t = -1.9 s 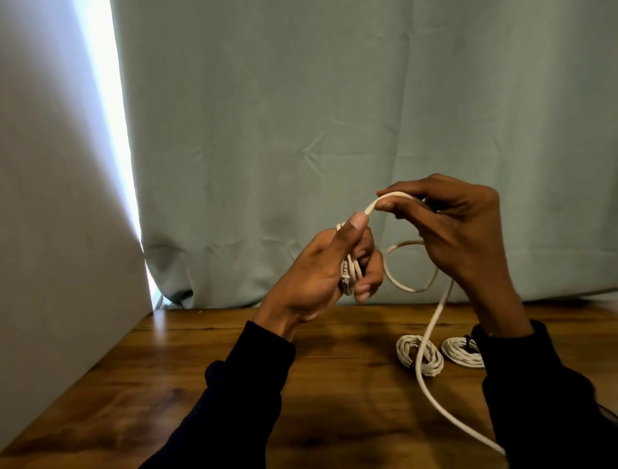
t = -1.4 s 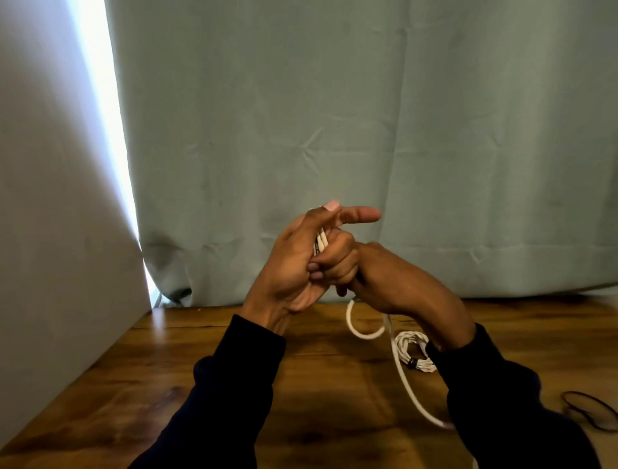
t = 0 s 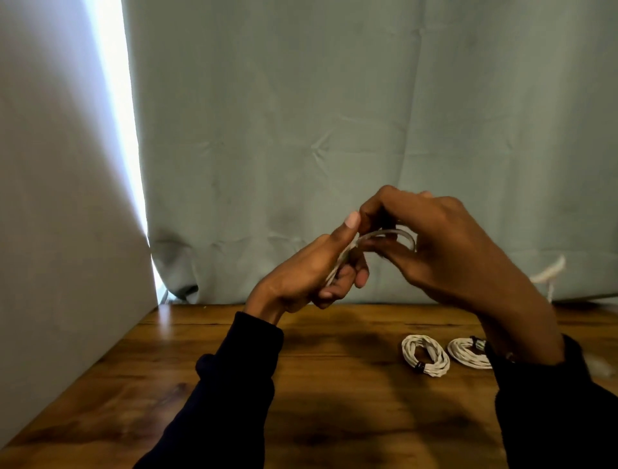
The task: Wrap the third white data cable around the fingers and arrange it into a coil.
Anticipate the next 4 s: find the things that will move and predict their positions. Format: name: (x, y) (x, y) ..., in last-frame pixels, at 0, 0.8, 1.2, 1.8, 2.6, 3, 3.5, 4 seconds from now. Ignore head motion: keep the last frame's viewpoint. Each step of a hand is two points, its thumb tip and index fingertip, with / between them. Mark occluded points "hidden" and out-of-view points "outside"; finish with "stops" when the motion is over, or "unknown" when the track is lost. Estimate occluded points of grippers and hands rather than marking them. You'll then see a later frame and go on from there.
white data cable: (346, 253) (362, 230) (340, 225) (302, 232) (313, 245) (330, 256) (342, 255) (336, 253)
left hand: (360, 215)/(363, 285) (391, 248)/(403, 290) (371, 220)/(420, 216) (323, 192)/(367, 199) (318, 199)/(331, 190) (336, 196)/(377, 235) (356, 196)/(384, 236) (356, 206)/(365, 256)
right hand: (365, 246)/(360, 223) (368, 218)/(363, 215) (359, 230)/(365, 224) (377, 195)/(351, 203) (333, 280)/(326, 278) (348, 245)/(344, 222) (368, 218)/(365, 204) (383, 206)/(374, 193)

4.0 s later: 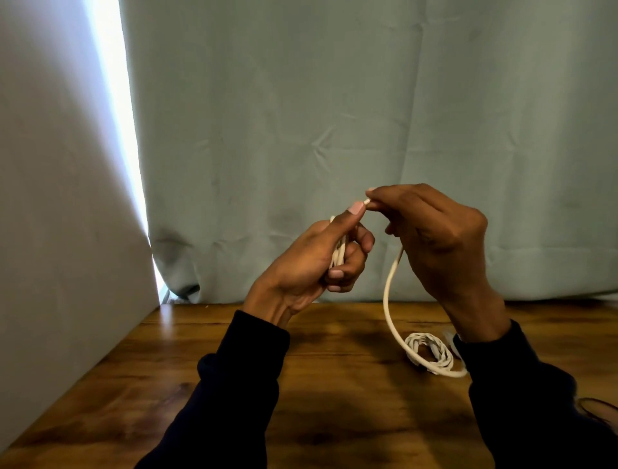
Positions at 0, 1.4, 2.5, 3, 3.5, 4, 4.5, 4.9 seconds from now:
white data cable: (339, 251) (326, 252) (319, 259) (339, 259) (354, 244) (342, 264) (313, 245) (319, 244)
left hand: (359, 203)/(368, 254) (343, 214)/(372, 203) (328, 218)/(339, 207) (335, 207)/(375, 247) (386, 243)/(384, 290) (373, 207)/(343, 256) (345, 214)/(314, 246) (350, 213)/(333, 247)
right hand: (386, 203)/(377, 190) (343, 276)/(322, 270) (335, 287)/(330, 272) (363, 223)/(364, 223) (376, 206)/(369, 211) (366, 210)/(355, 234) (343, 212)/(334, 238) (350, 215)/(352, 234)

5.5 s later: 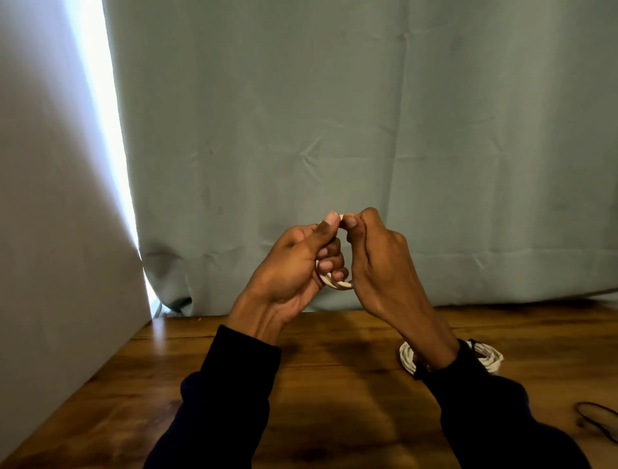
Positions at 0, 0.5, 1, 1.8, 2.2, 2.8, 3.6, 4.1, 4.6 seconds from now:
white data cable: (333, 280) (333, 245) (340, 250) (341, 257) (343, 261) (346, 271) (346, 251) (364, 254) (445, 291)
left hand: (338, 215)/(354, 230) (315, 207)/(317, 236) (326, 212)/(337, 240) (333, 214)/(339, 247) (336, 217)/(343, 252) (342, 223)/(350, 253) (331, 222)/(344, 242) (345, 225)/(354, 247) (419, 259)/(438, 280)
right hand: (352, 219)/(347, 233) (359, 230)/(341, 223) (359, 213)/(337, 239) (327, 270)/(338, 256) (338, 267)/(341, 244) (346, 243)/(331, 243) (360, 230)/(351, 219) (385, 213)/(371, 208) (476, 262)/(456, 251)

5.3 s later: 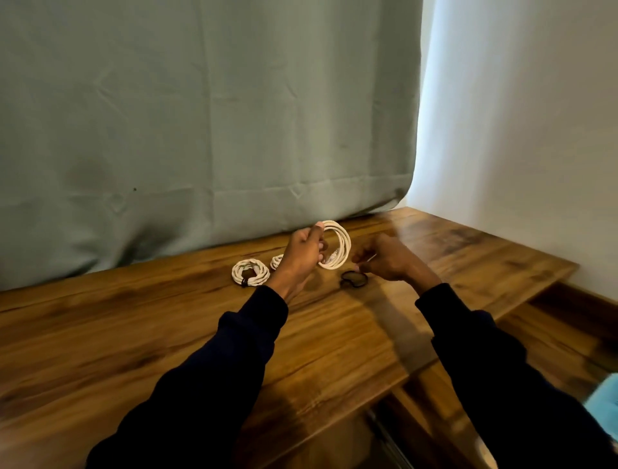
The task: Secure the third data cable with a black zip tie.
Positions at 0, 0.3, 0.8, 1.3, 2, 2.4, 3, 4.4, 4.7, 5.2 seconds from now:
white data cable: (333, 245) (331, 248) (301, 234) (213, 207) (119, 186) (128, 185) (120, 194) (107, 198) (107, 198) (113, 198)
black zip tie: (353, 278) (348, 279) (335, 271) (248, 194) (121, 183) (116, 156) (105, 157) (103, 173) (113, 202) (106, 198)
left hand: (319, 225)/(323, 239) (319, 228)/(322, 242) (287, 214)/(290, 230) (192, 188)/(205, 202) (91, 163)/(112, 179) (98, 161)/(126, 172) (102, 164)/(117, 161) (69, 161)/(93, 166) (70, 157)/(95, 163) (74, 148)/(95, 152)
right hand: (356, 272)/(356, 265) (353, 285)/(362, 292) (339, 273)/(346, 284) (238, 169)/(242, 179) (130, 185)/(126, 179) (128, 166)/(129, 165) (110, 179)/(113, 178) (79, 139)/(79, 143) (88, 143)/(84, 135) (100, 162)/(84, 147)

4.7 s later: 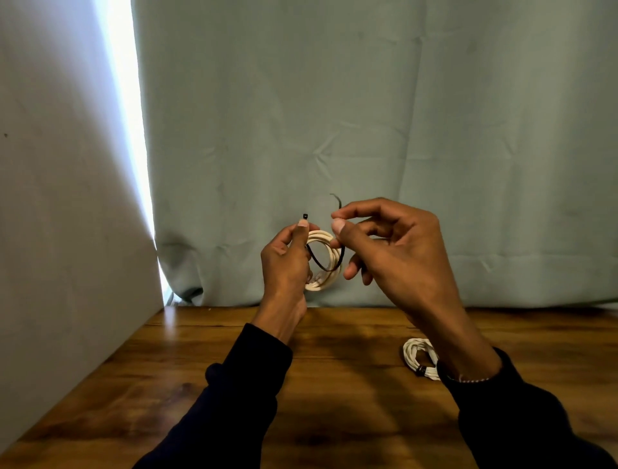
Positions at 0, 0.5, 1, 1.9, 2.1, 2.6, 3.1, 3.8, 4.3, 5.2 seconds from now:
white data cable: (323, 260) (329, 262) (327, 262) (327, 258) (332, 259) (343, 264) (363, 282) (366, 282) (368, 280) (354, 263)
black zip tie: (332, 268) (325, 262) (322, 260) (330, 253) (335, 251) (346, 240) (373, 232) (383, 223) (385, 217) (377, 239)
left hand: (303, 220)/(321, 227) (311, 213)/(324, 217) (311, 211)/(324, 214) (314, 212)/(327, 209) (321, 217)/(330, 209) (335, 217)/(350, 220) (361, 238)/(375, 244) (361, 237)/(378, 252) (368, 240)/(379, 260) (343, 226)/(347, 247)
right hand: (342, 219)/(339, 210) (337, 233)/(329, 218) (332, 242)/(326, 224) (333, 238)/(330, 220) (343, 233)/(336, 214) (365, 214)/(364, 191) (410, 184)/(404, 181) (398, 199)/(385, 211) (391, 198)/(381, 213) (370, 217)/(377, 228)

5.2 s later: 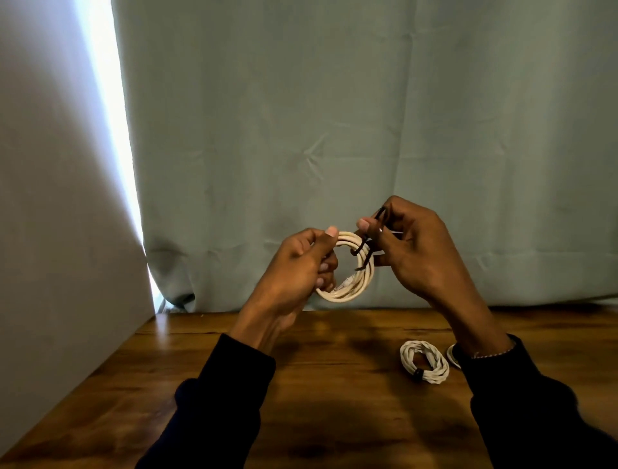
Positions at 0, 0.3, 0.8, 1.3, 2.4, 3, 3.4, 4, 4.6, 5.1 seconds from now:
white data cable: (347, 267) (352, 276) (351, 282) (363, 285) (347, 276) (360, 285) (357, 274) (327, 251) (315, 251) (334, 263)
black zip tie: (370, 242) (369, 243) (358, 247) (366, 244) (349, 249) (372, 240) (364, 232) (353, 261) (323, 263) (334, 277)
left hand: (334, 229)/(339, 250) (341, 242)/(350, 257) (335, 247)/(342, 259) (359, 246)/(364, 255) (340, 262)/(347, 247) (373, 252)/(360, 250) (355, 236)/(353, 244) (322, 217)/(329, 223) (314, 216)/(319, 222) (338, 232)/(342, 229)
right hand: (362, 218)/(370, 230) (357, 220)/(363, 226) (360, 218)/(364, 225) (364, 218)/(370, 232) (349, 227)/(359, 239) (364, 212)/(374, 229) (365, 201)/(376, 220) (336, 241)/(343, 238) (338, 257)/(328, 234) (334, 248)/(352, 223)

